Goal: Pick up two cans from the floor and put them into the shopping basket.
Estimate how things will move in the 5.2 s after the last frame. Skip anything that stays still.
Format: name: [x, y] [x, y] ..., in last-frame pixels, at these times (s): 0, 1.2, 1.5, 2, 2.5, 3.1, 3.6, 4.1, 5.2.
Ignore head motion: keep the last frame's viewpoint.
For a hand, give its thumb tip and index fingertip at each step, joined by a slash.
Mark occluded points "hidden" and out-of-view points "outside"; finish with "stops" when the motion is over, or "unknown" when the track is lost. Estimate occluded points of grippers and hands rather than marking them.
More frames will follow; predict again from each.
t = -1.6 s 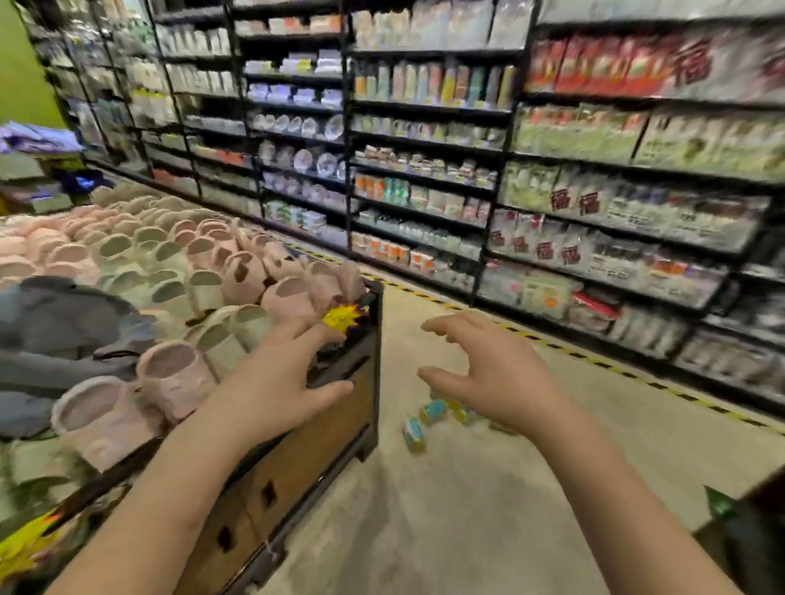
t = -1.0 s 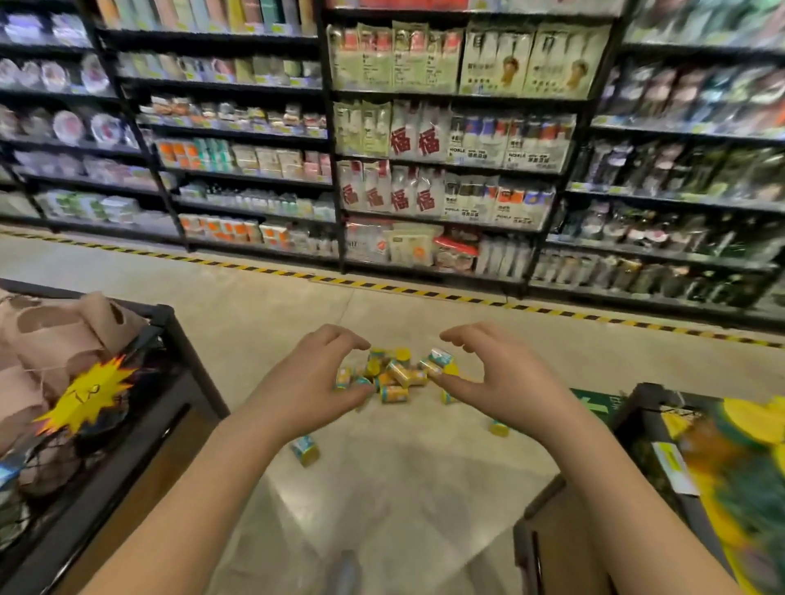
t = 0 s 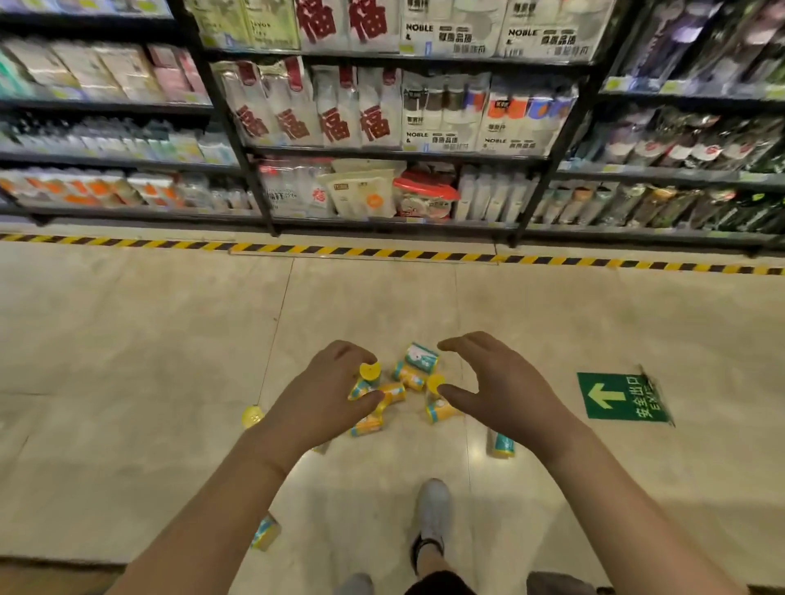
orange can with yellow lid: [362, 390] [362, 390] [378, 398] [388, 375] [394, 327] [387, 107] outside [43, 115] hidden
orange can with yellow lid: [437, 384] [437, 384] [434, 387] [437, 387] [444, 340] [501, 140] outside [251, 26] hidden
left hand: [385, 391]/[377, 361] [368, 409]/[378, 390] [371, 414]/[378, 390] [399, 389]/[390, 370] [404, 346]/[394, 323] [411, 132]/[386, 72] outside [77, 71]/outside unknown
right hand: [443, 390]/[439, 349] [415, 396]/[416, 380] [426, 394]/[426, 381] [429, 396]/[436, 377] [437, 347]/[448, 328] [489, 132]/[516, 90] outside outside unknown

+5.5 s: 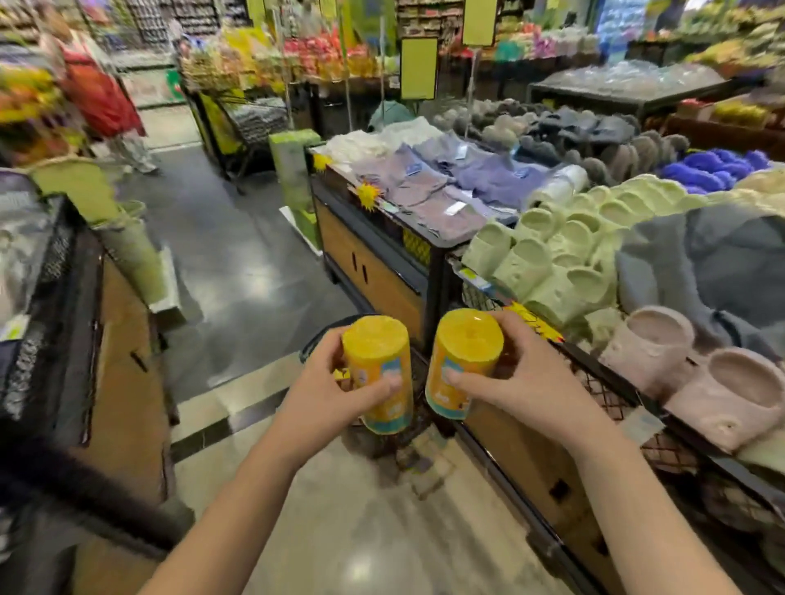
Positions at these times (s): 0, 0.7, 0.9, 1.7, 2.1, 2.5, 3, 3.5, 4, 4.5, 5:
orange can with yellow lid: [379, 374] [329, 266] [329, 269] [362, 345] [378, 362] [379, 375] [375, 377] [375, 377] [375, 377] hidden hidden
orange can with yellow lid: [462, 363] [384, 253] [378, 259] [388, 346] [392, 354] [388, 357] [381, 360] [379, 352] [379, 352] hidden hidden
left hand: [401, 381]/[378, 336] [341, 270]/[326, 247] [340, 272]/[325, 253] [370, 348]/[362, 333] [377, 370]/[376, 352] [372, 374]/[379, 363] [363, 372]/[364, 363] [357, 329]/[355, 320] [366, 238]/[367, 220] [421, 169]/[431, 146] [506, 245]/[544, 221]
right hand: [448, 380]/[465, 327] [378, 267]/[388, 243] [371, 271]/[380, 249] [386, 355]/[389, 339] [390, 364]/[396, 346] [387, 364]/[391, 347] [380, 366]/[387, 353] [374, 333]/[378, 329] [386, 237]/[388, 223] [445, 162]/[458, 142] [536, 262]/[579, 240]

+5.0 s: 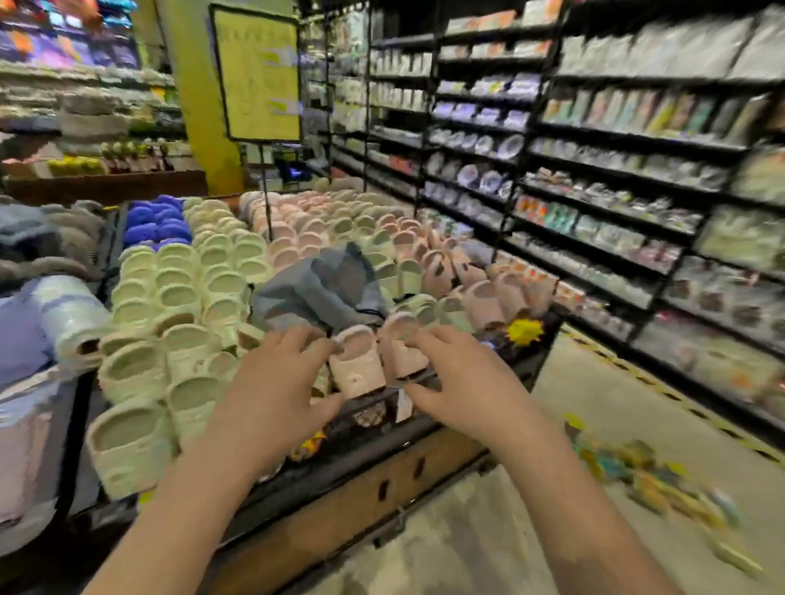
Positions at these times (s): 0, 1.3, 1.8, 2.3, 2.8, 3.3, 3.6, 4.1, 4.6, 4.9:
orange can with yellow lid: hidden [660, 508] [660, 508] [660, 508] [660, 508] [660, 508] [668, 508] [662, 478] [702, 436] [760, 366]
orange can with yellow lid and teal band: hidden [688, 507] [688, 507] [688, 507] [688, 507] [688, 507] [688, 507] [680, 503] [743, 456] outside
left hand: [344, 400]/[341, 348] outside outside outside [713, 486]/[709, 473] [664, 517]/[666, 501] [667, 513]/[667, 499] [671, 491]/[667, 472] [714, 450]/[707, 432] [773, 378]/[766, 360]
right hand: [406, 382]/[401, 336] outside outside outside [757, 488]/[757, 481] [709, 508]/[706, 499] [710, 512]/[710, 502] [681, 506]/[681, 495] [737, 459]/[745, 451] outside

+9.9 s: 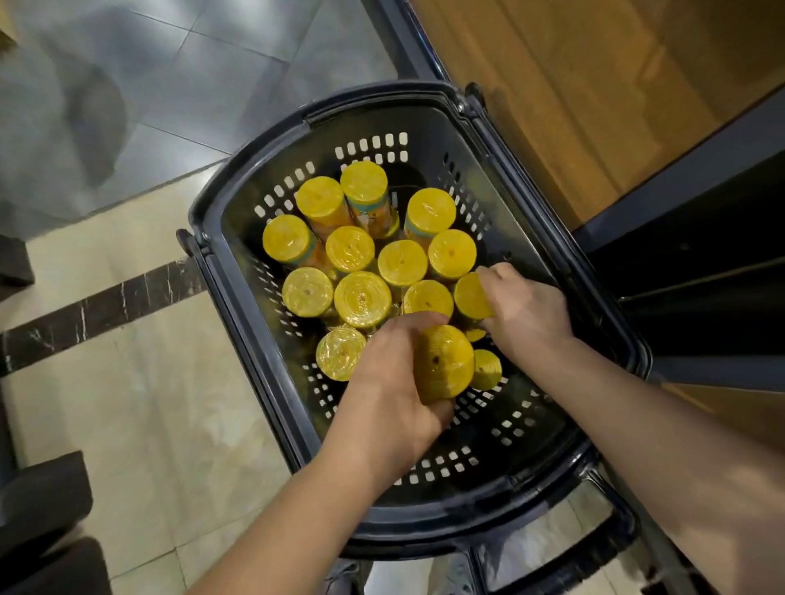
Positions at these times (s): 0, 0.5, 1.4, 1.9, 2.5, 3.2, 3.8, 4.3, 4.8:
orange can with yellow lid: [440, 362] [495, 337] [529, 371] [529, 371] hidden hidden hidden hidden hidden
left hand: [459, 397]/[442, 310] [506, 371]/[495, 295] [515, 374]/[528, 283] unknown
right hand: [481, 319]/[483, 273] [520, 305]/[511, 274] [630, 322]/[618, 269] unknown

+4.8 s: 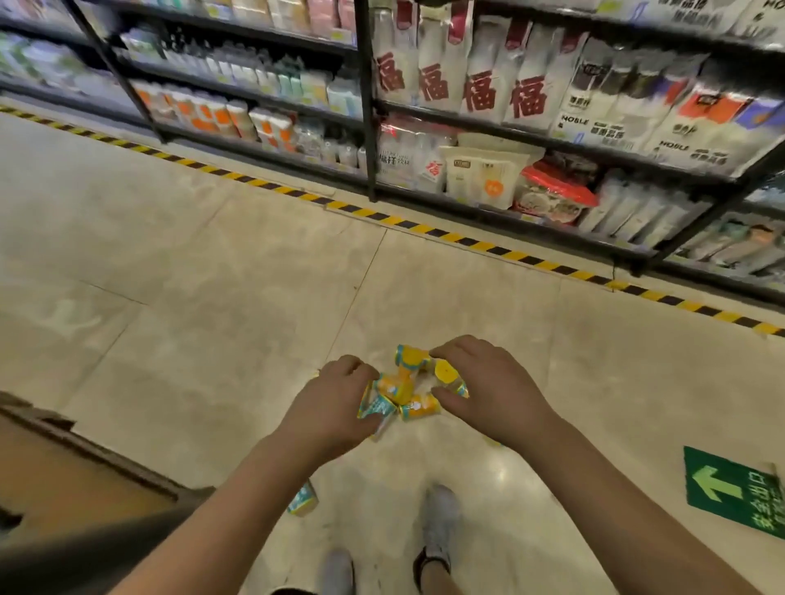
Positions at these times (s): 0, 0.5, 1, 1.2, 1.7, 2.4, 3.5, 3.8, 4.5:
teal can with yellow lid: [380, 410] [380, 410] [380, 410] [384, 408] [354, 403] [317, 314] hidden hidden hidden
orange can with yellow lid: [394, 388] [394, 388] [394, 388] [394, 388] [389, 388] [390, 306] outside hidden hidden
left hand: [383, 413]/[379, 373] [382, 405]/[376, 385] [389, 421]/[376, 402] [390, 421]/[376, 403] [366, 415]/[349, 393] [337, 337]/[313, 297] unknown
right hand: [435, 393]/[430, 360] [416, 392]/[415, 375] [404, 399]/[405, 382] [405, 398]/[408, 382] [389, 405]/[400, 382] [389, 319]/[397, 284] unknown

